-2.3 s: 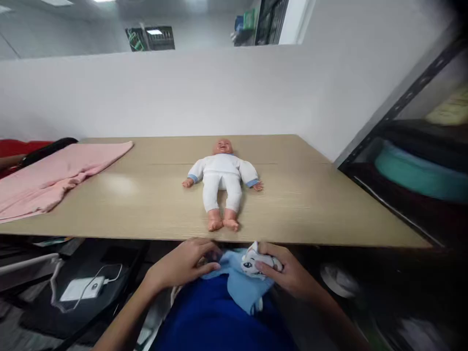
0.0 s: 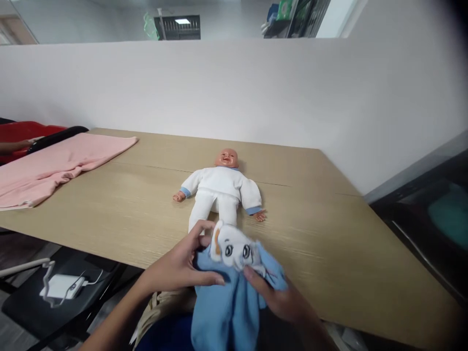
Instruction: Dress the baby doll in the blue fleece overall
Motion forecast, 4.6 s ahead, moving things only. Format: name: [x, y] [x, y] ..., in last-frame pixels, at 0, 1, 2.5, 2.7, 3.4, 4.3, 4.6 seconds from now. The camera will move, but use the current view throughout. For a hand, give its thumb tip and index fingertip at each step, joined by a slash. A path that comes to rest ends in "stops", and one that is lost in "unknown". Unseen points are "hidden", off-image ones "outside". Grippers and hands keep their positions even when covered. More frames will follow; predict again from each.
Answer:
blue fleece overall: [232, 285] [229, 280] [214, 266] [225, 269] [227, 264] [210, 253] [208, 257]
left hand: [224, 282]/[220, 237] [220, 260]/[233, 249] [192, 273]/[203, 251] [197, 267]/[202, 249] [206, 265]/[205, 248] [186, 248]/[188, 241] [184, 261]/[188, 244]
right hand: [239, 270]/[230, 259] [246, 307]/[217, 253] [214, 266]/[223, 243] [225, 265]/[226, 241] [223, 255]/[220, 234] [211, 251]/[203, 235] [206, 260]/[205, 242]

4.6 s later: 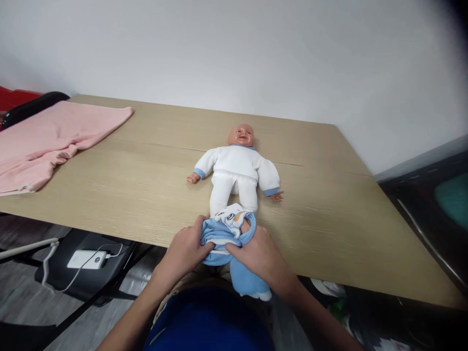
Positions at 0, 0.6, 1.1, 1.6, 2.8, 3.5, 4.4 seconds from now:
blue fleece overall: [231, 238] [233, 232] [239, 212] [243, 204] [241, 210] [245, 207] [248, 206]
left hand: [208, 241]/[208, 225] [213, 233]/[211, 220] [216, 212]/[217, 206] [221, 204]/[219, 203] [211, 187]/[209, 191] [248, 211]/[247, 190] [242, 215]/[251, 206]
right hand: [232, 241]/[227, 224] [227, 237]/[225, 220] [234, 215]/[231, 202] [244, 213]/[238, 194] [257, 210]/[255, 204] [262, 191]/[253, 180] [262, 194]/[252, 195]

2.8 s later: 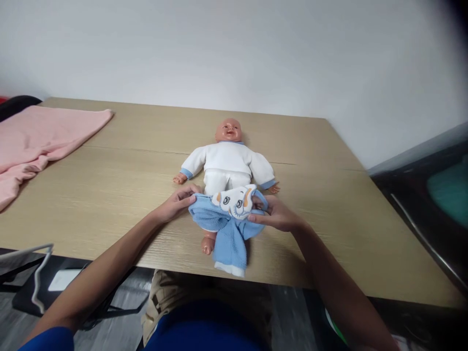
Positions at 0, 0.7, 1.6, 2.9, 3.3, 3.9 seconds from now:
blue fleece overall: [230, 220] [234, 217] [236, 216] [238, 215] [242, 215] [240, 238]
left hand: [195, 197]/[195, 200] [236, 221]/[235, 197] [230, 228]/[240, 215] [233, 221]/[239, 222] [240, 226]/[239, 219] [226, 231]/[234, 219]
right hand: [247, 220]/[245, 212] [251, 199]/[241, 186] [251, 202]/[242, 202] [261, 255]/[244, 238] [255, 225]/[255, 217] [252, 251]/[254, 243]

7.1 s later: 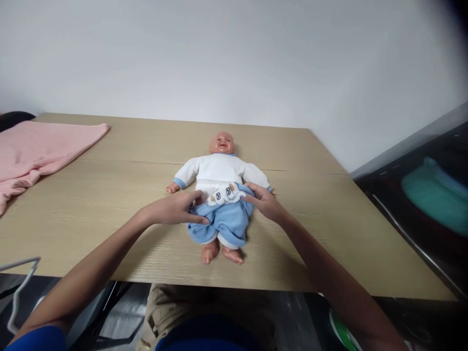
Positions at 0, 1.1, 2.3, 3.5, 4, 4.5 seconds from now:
blue fleece overall: [222, 214] [221, 203] [222, 204] [224, 199] [224, 198] [225, 203]
left hand: [210, 223]/[204, 209] [202, 186]/[199, 188] [200, 184]/[198, 187] [197, 179]/[200, 178] [198, 174]/[202, 174] [197, 170]/[201, 173]
right hand: [238, 197]/[238, 196] [243, 181]/[241, 184] [244, 183]/[243, 188] [246, 179]/[243, 178] [249, 177]/[247, 179] unknown

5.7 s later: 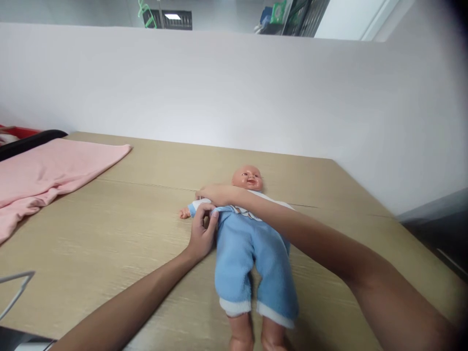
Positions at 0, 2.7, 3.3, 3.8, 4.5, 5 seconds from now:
left hand: [216, 211]/[217, 214] [233, 186]/[225, 190] [229, 203]/[229, 195] [265, 209]/[265, 198] [289, 219]/[288, 216] [283, 208]/[276, 207]
right hand: [206, 205]/[197, 203] [240, 194]/[254, 196] [253, 200]/[259, 202] [310, 243]/[307, 229] [281, 216]/[290, 211] [285, 219]/[281, 219]

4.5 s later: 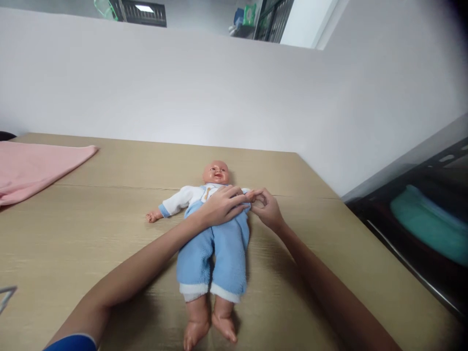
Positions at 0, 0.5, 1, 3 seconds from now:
left hand: [248, 206]/[249, 204] [243, 197]/[239, 196] [237, 198]/[234, 199] [221, 189]/[224, 184]
right hand: [244, 204]/[253, 199] [245, 207]/[243, 207] [249, 203]/[249, 206] [234, 204]/[234, 186]

